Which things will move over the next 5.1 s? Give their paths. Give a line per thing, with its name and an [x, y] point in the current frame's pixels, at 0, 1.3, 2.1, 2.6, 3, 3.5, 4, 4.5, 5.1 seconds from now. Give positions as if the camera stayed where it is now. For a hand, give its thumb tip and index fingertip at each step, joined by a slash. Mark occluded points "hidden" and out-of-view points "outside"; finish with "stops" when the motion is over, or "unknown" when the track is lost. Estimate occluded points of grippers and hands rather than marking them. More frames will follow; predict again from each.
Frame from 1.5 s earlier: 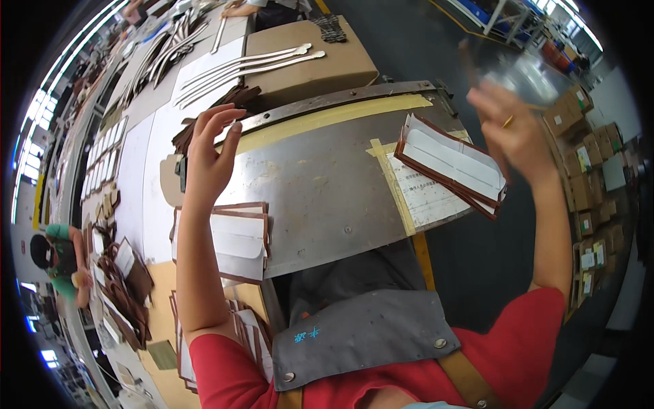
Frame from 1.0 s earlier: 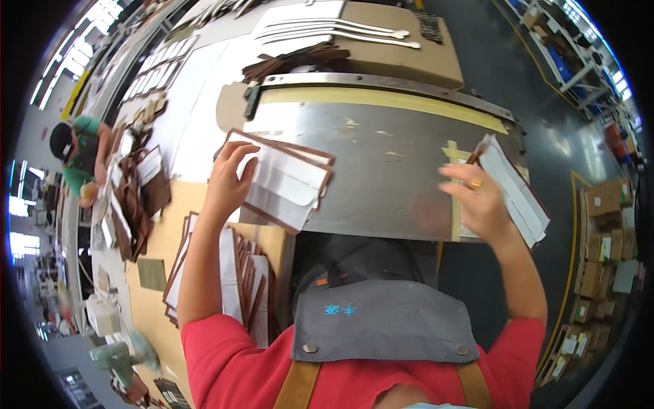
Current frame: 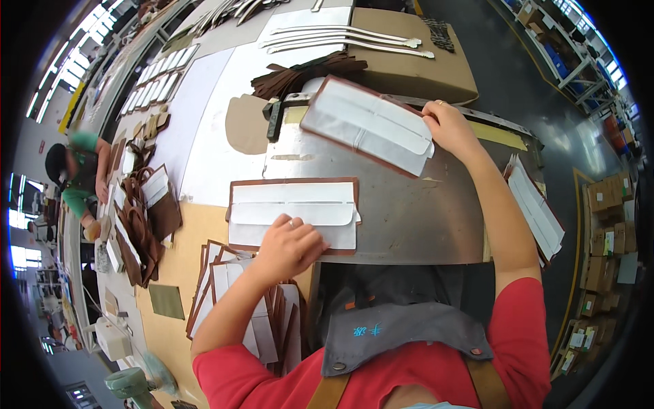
white-lined brown leather panel: [368, 126] [393, 137] [391, 137] [389, 138] [384, 141] [389, 139] [392, 146] [403, 160] [400, 172]
left hand: [323, 237]/[313, 240] [368, 140]/[363, 116] [360, 141]/[361, 118] [356, 135]/[359, 121] [351, 130]/[339, 101] [352, 131]/[345, 110] [355, 139]/[344, 113] [358, 123]/[359, 114] [356, 111]/[356, 108]
right hand: [424, 117]/[425, 116] [435, 140]/[433, 123] [433, 147]/[429, 127] [433, 147]/[429, 129] [368, 121]/[360, 107] [424, 128]/[427, 121] [436, 147]/[441, 133] [411, 124]/[410, 118] [370, 118]/[370, 114]

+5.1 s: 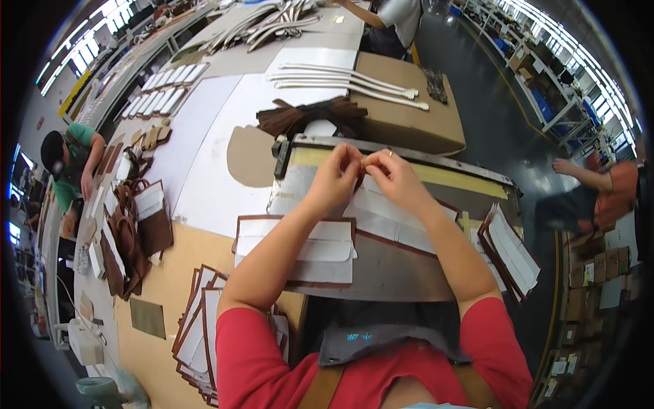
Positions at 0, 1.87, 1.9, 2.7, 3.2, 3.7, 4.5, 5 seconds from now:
white-lined brown leather panel: [393, 219] [382, 188] [381, 187] [377, 187] [376, 190] [383, 189] [505, 248] [510, 249]
white-lined brown leather panel: [304, 251] [304, 251] [304, 251] [304, 251] [304, 251] [304, 251] [304, 251] [345, 229]
left hand: [358, 160]/[358, 158] [363, 194]/[361, 171] [363, 194]/[360, 171] [365, 194]/[363, 170] [361, 183]/[353, 162] [353, 175]/[339, 154] [420, 108]/[405, 104] [384, 215]/[377, 204]
right hand: [370, 168]/[370, 165] [413, 193]/[408, 178] [412, 193]/[408, 177] [413, 191]/[407, 176] [361, 169]/[355, 157] [427, 181]/[427, 175] [540, 271]/[543, 266] [384, 186]/[386, 176]

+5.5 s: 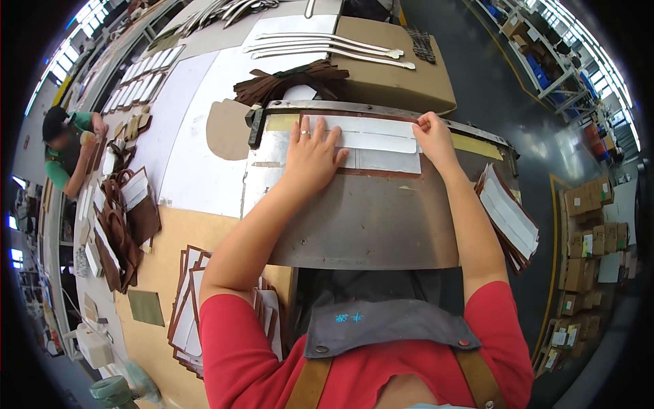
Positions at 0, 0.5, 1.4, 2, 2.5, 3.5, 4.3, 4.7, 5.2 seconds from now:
white-lined brown leather panel: [360, 144] [358, 144] [355, 150] [353, 159] [365, 182] [360, 141] [365, 143] [362, 148] [360, 149]
left hand: [346, 152]/[335, 127] [341, 149]/[333, 124] [326, 144]/[323, 133] [319, 142]/[312, 131] [337, 136]/[332, 136] [347, 161]/[350, 148] [341, 150]/[340, 128] [341, 153]/[340, 133] [340, 157]/[336, 133]
right hand: [414, 126]/[420, 126] [406, 146]/[405, 132] [403, 156]/[402, 142] [333, 137]/[333, 126] [350, 130]/[347, 133] [384, 176]/[382, 187] [400, 156]/[403, 136] [399, 160]/[400, 139] [343, 132]/[336, 116]

